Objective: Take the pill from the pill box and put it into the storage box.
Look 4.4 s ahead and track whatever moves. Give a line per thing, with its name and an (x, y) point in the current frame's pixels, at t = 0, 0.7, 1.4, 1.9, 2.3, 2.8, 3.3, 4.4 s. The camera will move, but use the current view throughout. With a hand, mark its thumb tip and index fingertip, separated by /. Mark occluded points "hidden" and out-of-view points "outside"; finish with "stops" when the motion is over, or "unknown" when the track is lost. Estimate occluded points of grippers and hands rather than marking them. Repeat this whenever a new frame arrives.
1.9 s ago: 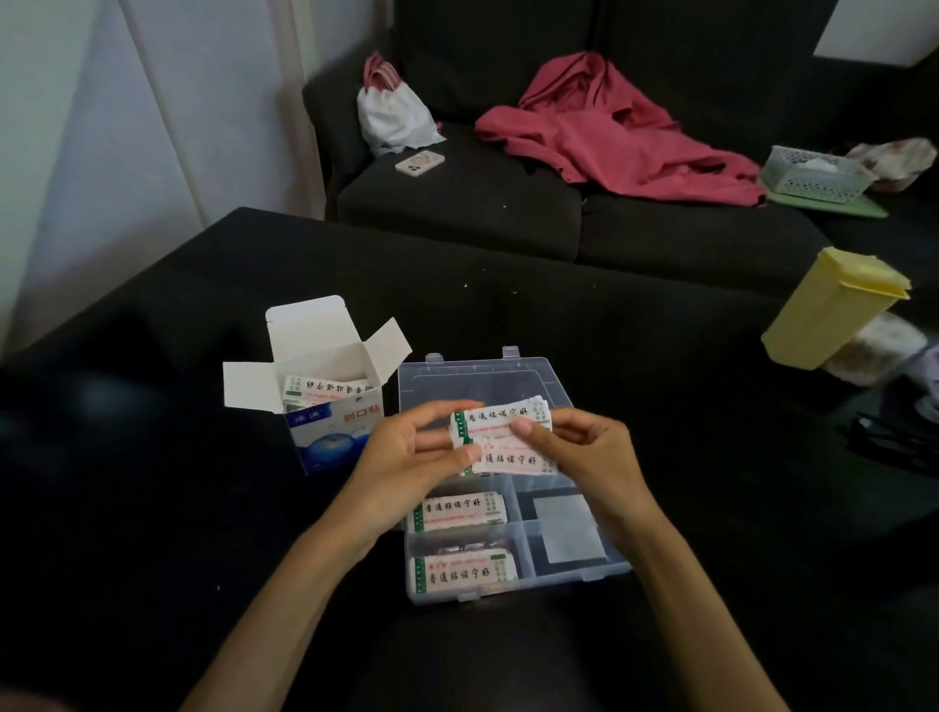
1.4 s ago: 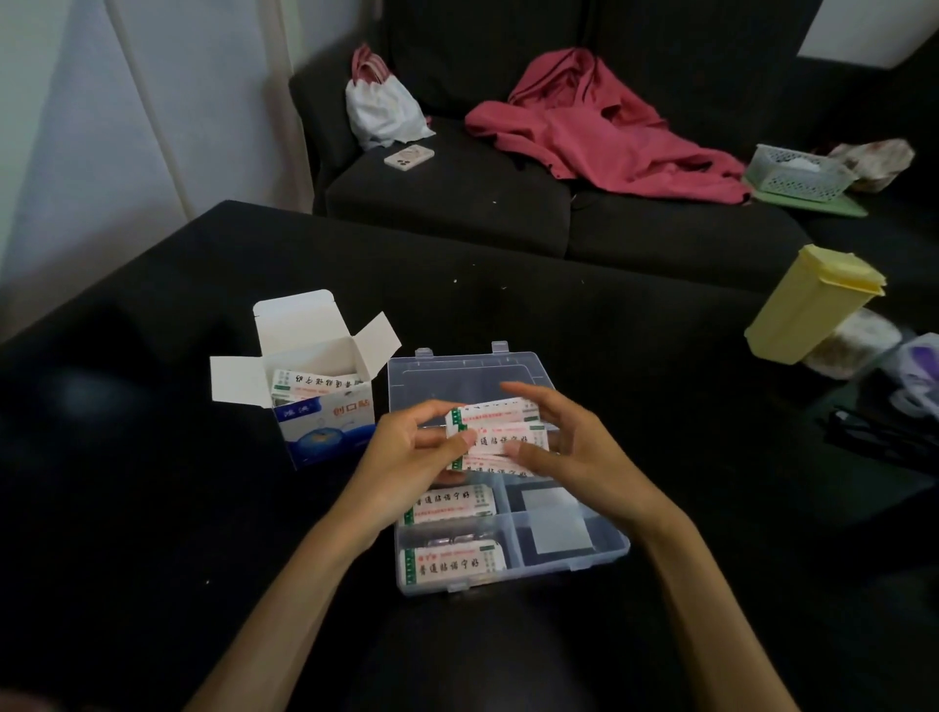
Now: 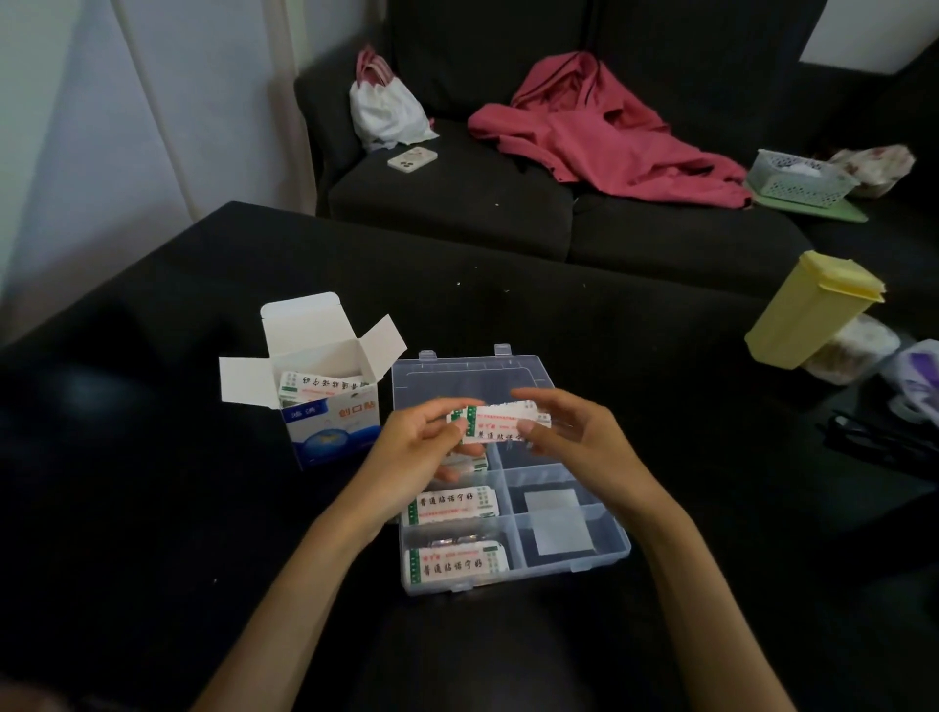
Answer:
stack of wrapped bandages: (499, 423) (528, 456) (537, 459) stops
stack of wrapped bandages: (321, 386) (321, 386) (321, 386) (321, 386) (321, 386) (321, 386) (324, 359) (529, 421)
left hand: (467, 420)/(489, 399) (509, 430)/(524, 422) (514, 444)/(513, 453) (511, 447)/(510, 457) (443, 385)/(452, 368) (264, 417)/(263, 397) (272, 379)/(264, 356) (521, 417)/(538, 405)
right hand: (518, 422)/(509, 392) (534, 443)/(537, 439) (562, 438)/(567, 435) (553, 446)/(576, 435) (526, 407)/(526, 413) (317, 384)/(310, 364) (312, 357)/(316, 351) (533, 421)/(528, 401)

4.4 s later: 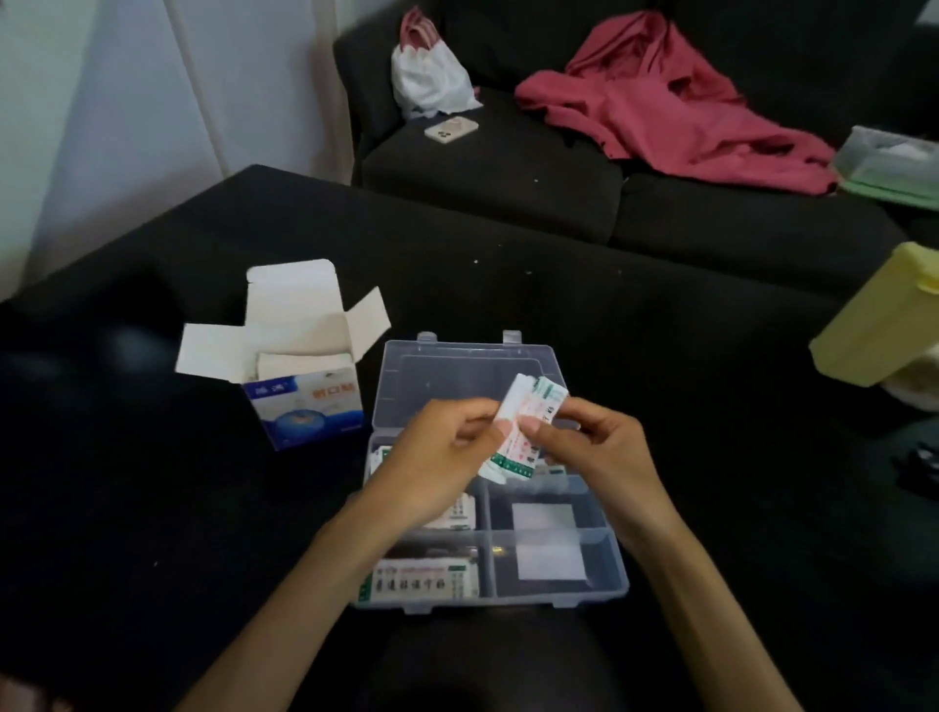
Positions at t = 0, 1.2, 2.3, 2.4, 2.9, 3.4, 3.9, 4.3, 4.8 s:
stack of wrapped bandages: (522, 426) (493, 423) (435, 381) (436, 382) (465, 402) (484, 409) (491, 421) (483, 418) (489, 412)
left hand: (512, 421)/(534, 407) (494, 439)/(494, 402) (429, 384)/(432, 352) (431, 384)/(434, 354) (466, 408)/(471, 378) (477, 407)/(479, 377) (487, 410)/(494, 390) (490, 432)/(517, 415) (472, 395)/(522, 425)
right hand: (525, 427)/(522, 402) (513, 417)/(507, 387) (517, 451)/(535, 435) (529, 441)/(539, 439) (498, 379)/(497, 389) (487, 399)/(488, 403) (496, 414)/(509, 383) (517, 392)/(491, 373) (492, 392)/(484, 390)

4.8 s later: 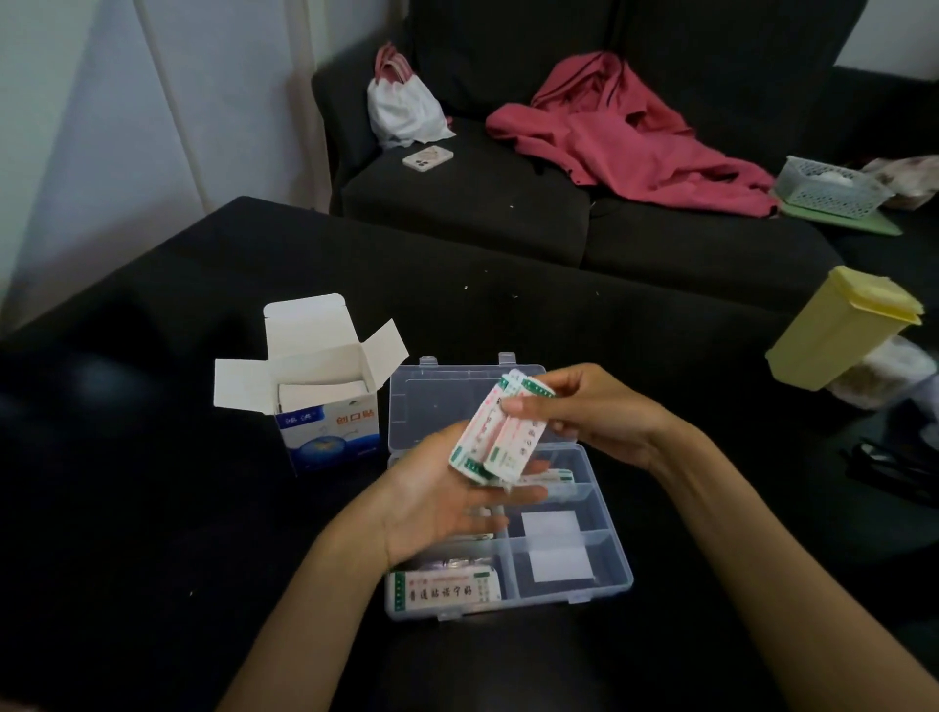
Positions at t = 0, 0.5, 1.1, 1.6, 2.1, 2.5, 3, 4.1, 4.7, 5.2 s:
stack of wrapped bandages: (502, 429) (496, 439) (502, 439) (516, 440) (555, 495) (544, 440) (538, 472) (544, 477) (541, 476) (533, 481)
left hand: (487, 415)/(532, 439) (496, 432)/(511, 418) (497, 420)/(519, 429) (498, 422)/(508, 424) (547, 487)/(556, 463) (524, 438)/(532, 417) (522, 457)/(530, 437) (519, 454)/(528, 451) (520, 457)/(530, 453) (496, 433)/(519, 414)
right hand: (508, 411)/(497, 410) (486, 414)/(493, 401) (510, 403)/(509, 375) (539, 420)/(534, 389) (583, 502)/(570, 481) (576, 442)/(561, 416) (564, 461)/(554, 460) (587, 438)/(579, 436) (572, 470)/(577, 467) (561, 452)/(571, 448)

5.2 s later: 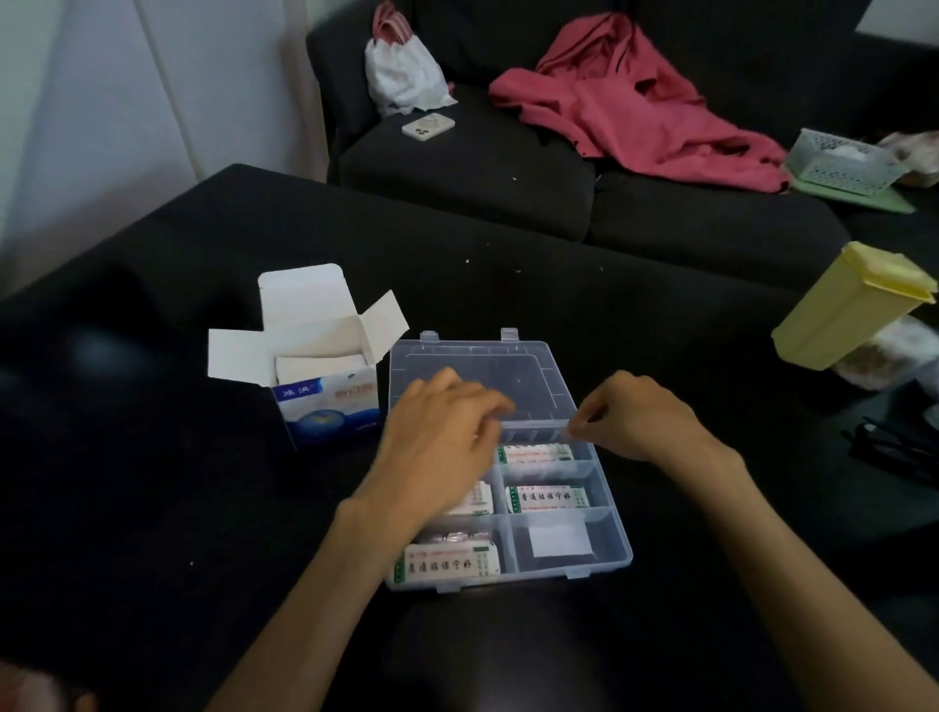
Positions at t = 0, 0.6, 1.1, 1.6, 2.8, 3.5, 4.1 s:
white and blue cardboard box: (320, 370) (320, 370) (320, 371) (318, 370) (253, 381) stops
clear plastic compartment box: (494, 464) (494, 464) (494, 464) (494, 464) (484, 478) (432, 537) (432, 537)
stack of wrapped bandages: hidden hidden hidden (283, 390) (592, 487) (498, 529) (430, 482)
left hand: (496, 406)/(520, 388) (279, 371)/(284, 351) (275, 386)/(276, 349) (278, 369)/(256, 330) (382, 452)/(397, 449) (373, 443)/(388, 457) (422, 443)/(418, 421)
right hand: (562, 427)/(572, 424) (386, 335)/(370, 313) (315, 397)/(317, 374) (325, 380)/(323, 372) (586, 467)/(563, 475) (507, 495)/(481, 501) (463, 471)/(460, 426)

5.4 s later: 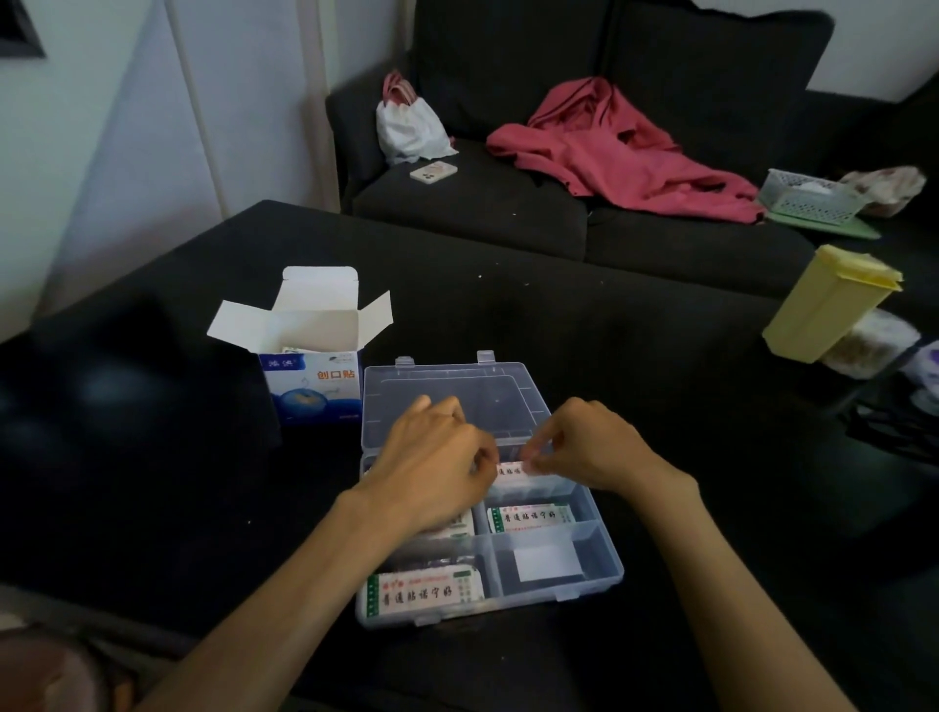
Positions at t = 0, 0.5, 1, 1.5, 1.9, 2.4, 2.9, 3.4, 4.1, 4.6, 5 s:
white and blue cardboard box: (311, 354) (311, 354) (311, 354) (281, 361) (266, 365) (270, 375) (277, 402) (285, 400) stops
stack of wrapped bandages: hidden hidden (307, 385) (307, 385) (281, 398) (288, 408) (298, 359) (359, 286) (502, 425) (472, 384) (464, 380)
left hand: (503, 452)/(510, 440) (301, 340)/(308, 311) (231, 347)/(199, 313) (232, 350)/(231, 366) (208, 346)/(218, 373) (220, 347)/(230, 388) (220, 354)/(210, 357) (194, 291)/(210, 287) (506, 431)/(511, 412) (478, 392)/(475, 374) (468, 389)/(465, 365)
right hand: (518, 459)/(518, 454) (432, 343)/(413, 319) (313, 421)/(307, 403) (280, 393)/(258, 353) (250, 408)/(246, 388) (251, 411)/(249, 391) (276, 346)/(272, 346) (344, 277)/(344, 263) (520, 418)/(507, 410) (554, 415)/(537, 399) (520, 457)/(505, 449)

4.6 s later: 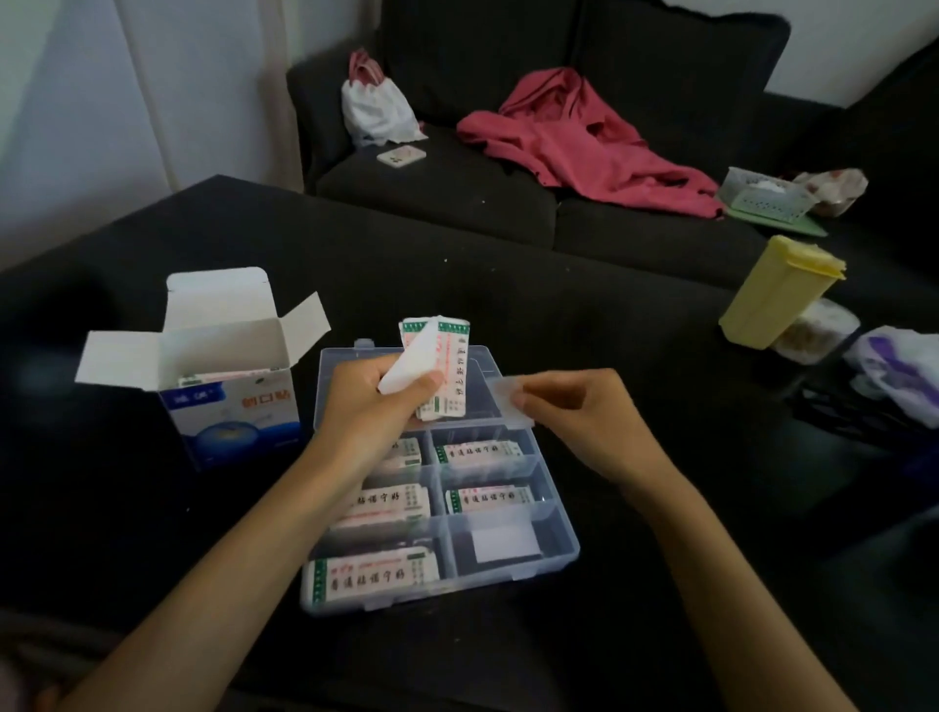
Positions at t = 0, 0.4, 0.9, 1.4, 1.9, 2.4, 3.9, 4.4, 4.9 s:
stack of wrapped bandages: (433, 366) (424, 362) (445, 382) (475, 422) (449, 403) (439, 372) (500, 402) (482, 445) (477, 452)
left hand: (436, 371)/(434, 354) (426, 368)/(423, 344) (437, 380)/(443, 367) (489, 419)/(495, 410) (456, 402)/(462, 385) (432, 371)/(439, 356) (438, 363)/(445, 327) (460, 418)/(477, 396) (455, 414)/(474, 394)
right hand: (514, 394)/(497, 378) (480, 439)/(465, 431) (475, 368)/(459, 380) (480, 394)/(481, 371) (531, 345)/(526, 324) (469, 366)/(477, 346) (507, 400)/(492, 378) (492, 428)/(471, 422) (479, 433)/(487, 425)

